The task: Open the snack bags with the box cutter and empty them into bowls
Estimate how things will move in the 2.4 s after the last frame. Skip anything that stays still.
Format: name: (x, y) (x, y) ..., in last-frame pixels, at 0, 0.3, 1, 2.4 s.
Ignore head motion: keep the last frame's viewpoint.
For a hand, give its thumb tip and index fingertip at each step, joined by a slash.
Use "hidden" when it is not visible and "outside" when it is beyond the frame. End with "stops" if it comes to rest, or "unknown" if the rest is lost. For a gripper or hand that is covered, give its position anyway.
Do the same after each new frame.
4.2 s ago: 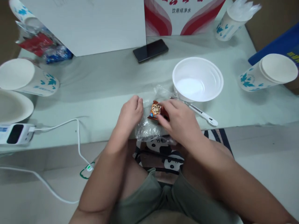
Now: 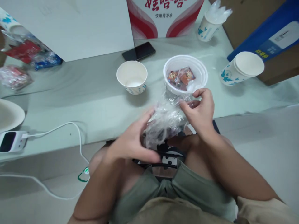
clear plastic wrap: (167, 118) (155, 113) (149, 118) (155, 110)
left hand: (162, 155)/(162, 109) (133, 101)/(136, 105) (120, 104)/(119, 105) (125, 99)/(128, 87)
right hand: (179, 99)/(192, 97) (186, 102)/(194, 84) (203, 101)/(193, 108) (159, 115)/(161, 116)

